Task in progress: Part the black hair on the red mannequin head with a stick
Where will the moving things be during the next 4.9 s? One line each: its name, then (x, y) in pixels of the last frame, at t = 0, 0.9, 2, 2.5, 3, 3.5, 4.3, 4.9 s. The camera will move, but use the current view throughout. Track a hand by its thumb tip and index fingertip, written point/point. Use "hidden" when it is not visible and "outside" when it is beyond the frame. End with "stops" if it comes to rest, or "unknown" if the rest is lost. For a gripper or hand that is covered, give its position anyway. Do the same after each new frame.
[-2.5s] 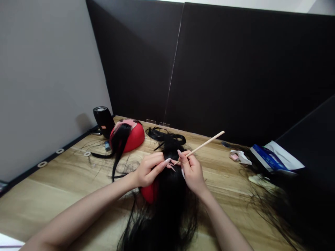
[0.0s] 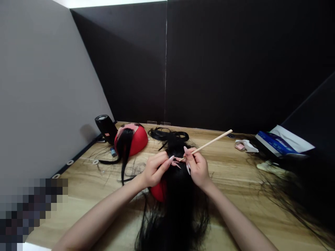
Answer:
left hand: (170, 162)/(176, 167) (170, 161)/(177, 167) (170, 161)/(176, 167) (170, 162)/(176, 167) (171, 162)/(177, 168) (171, 162)/(176, 167) (170, 153)/(168, 163) (181, 163)/(175, 164)
right hand: (186, 151)/(185, 158) (186, 152)/(184, 158) (181, 152)/(181, 156) (183, 152)/(181, 158) (182, 152)/(180, 159) (183, 151)/(183, 157) (191, 150)/(188, 157) (193, 151)/(190, 158)

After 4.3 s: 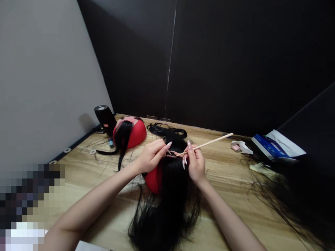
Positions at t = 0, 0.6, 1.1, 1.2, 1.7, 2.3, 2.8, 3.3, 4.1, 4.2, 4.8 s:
long thin wooden stick: (205, 144) (207, 146) (205, 147) (205, 146) (204, 146) (203, 145) (199, 141) (196, 138) (203, 142) (203, 142) (201, 139)
left hand: (168, 147)/(165, 157) (177, 158)/(172, 159) (176, 160)/(173, 160) (175, 160)/(173, 161) (173, 157)/(166, 161) (175, 152)/(165, 163) (174, 149)/(165, 159) (173, 146)/(165, 155) (172, 142)/(164, 153) (172, 141)/(164, 153) (173, 146)/(165, 156)

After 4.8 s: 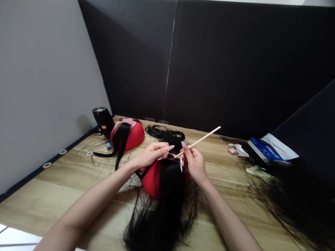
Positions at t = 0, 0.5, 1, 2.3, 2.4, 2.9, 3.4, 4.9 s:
long thin wooden stick: (198, 142) (204, 141) (217, 138) (202, 166) (187, 172) (217, 159) (225, 154) (234, 149)
left hand: (171, 148)/(163, 158) (171, 148)/(163, 158) (165, 138)/(158, 151) (167, 137)/(158, 152) (165, 136)/(158, 151) (164, 132)/(160, 146) (168, 139)/(164, 150) (162, 137)/(160, 148)
right hand: (183, 145)/(182, 152) (187, 145)/(184, 150) (197, 140)/(193, 147) (180, 152)/(177, 151) (166, 161)/(165, 156) (191, 142)/(191, 146) (216, 134)/(211, 131) (220, 129)/(210, 126)

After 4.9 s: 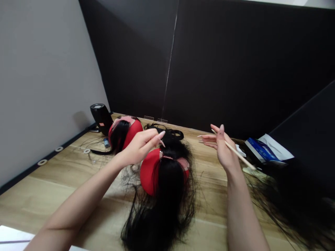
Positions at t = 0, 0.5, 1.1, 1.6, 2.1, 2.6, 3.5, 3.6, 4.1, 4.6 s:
long thin wooden stick: (233, 149) (212, 144) (200, 141) (198, 142) (196, 142) (197, 142) (199, 145) stops
left hand: (162, 135)/(159, 146) (170, 168)/(169, 175) (169, 169)/(169, 175) (169, 169)/(164, 177) (168, 169)/(164, 176) (169, 170)/(164, 177) (174, 154)/(168, 159) (174, 155)/(168, 159) (176, 158)/(170, 161) (175, 160)/(169, 162)
right hand: (220, 128)/(210, 125) (185, 143)/(184, 150) (179, 146)/(182, 153) (177, 148)/(178, 156) (176, 149)/(177, 157) (176, 148)/(177, 156) (185, 145)/(182, 153) stops

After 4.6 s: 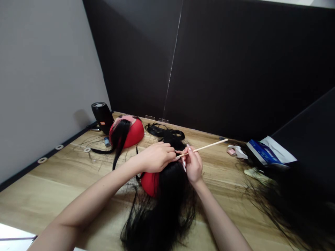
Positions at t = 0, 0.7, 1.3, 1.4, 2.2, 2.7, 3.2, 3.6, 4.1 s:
long thin wooden stick: (202, 148) (200, 148) (198, 147) (197, 147) (196, 146) (196, 144) stops
left hand: (177, 161)/(171, 162) (175, 154)/(168, 161) (176, 148)/(166, 157) (176, 147)/(167, 157) stops
right hand: (189, 146)/(185, 155) (189, 146)/(185, 153) (188, 145)/(183, 153) (187, 145)/(183, 153) (185, 145)/(183, 153) (183, 146)/(182, 152) stops

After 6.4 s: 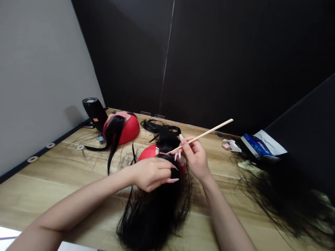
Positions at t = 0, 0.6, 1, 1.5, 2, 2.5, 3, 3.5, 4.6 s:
long thin wooden stick: (200, 137) (194, 140) (197, 142) (198, 143) (196, 141) stops
left hand: (168, 179)/(166, 183) (171, 182)/(164, 186) (177, 198)/(169, 199) (167, 169)/(158, 180) (170, 172)/(165, 177) (172, 183)/(166, 188) stops
right hand: (182, 141)/(181, 144) (179, 142)/(178, 147) (180, 144)/(179, 149) stops

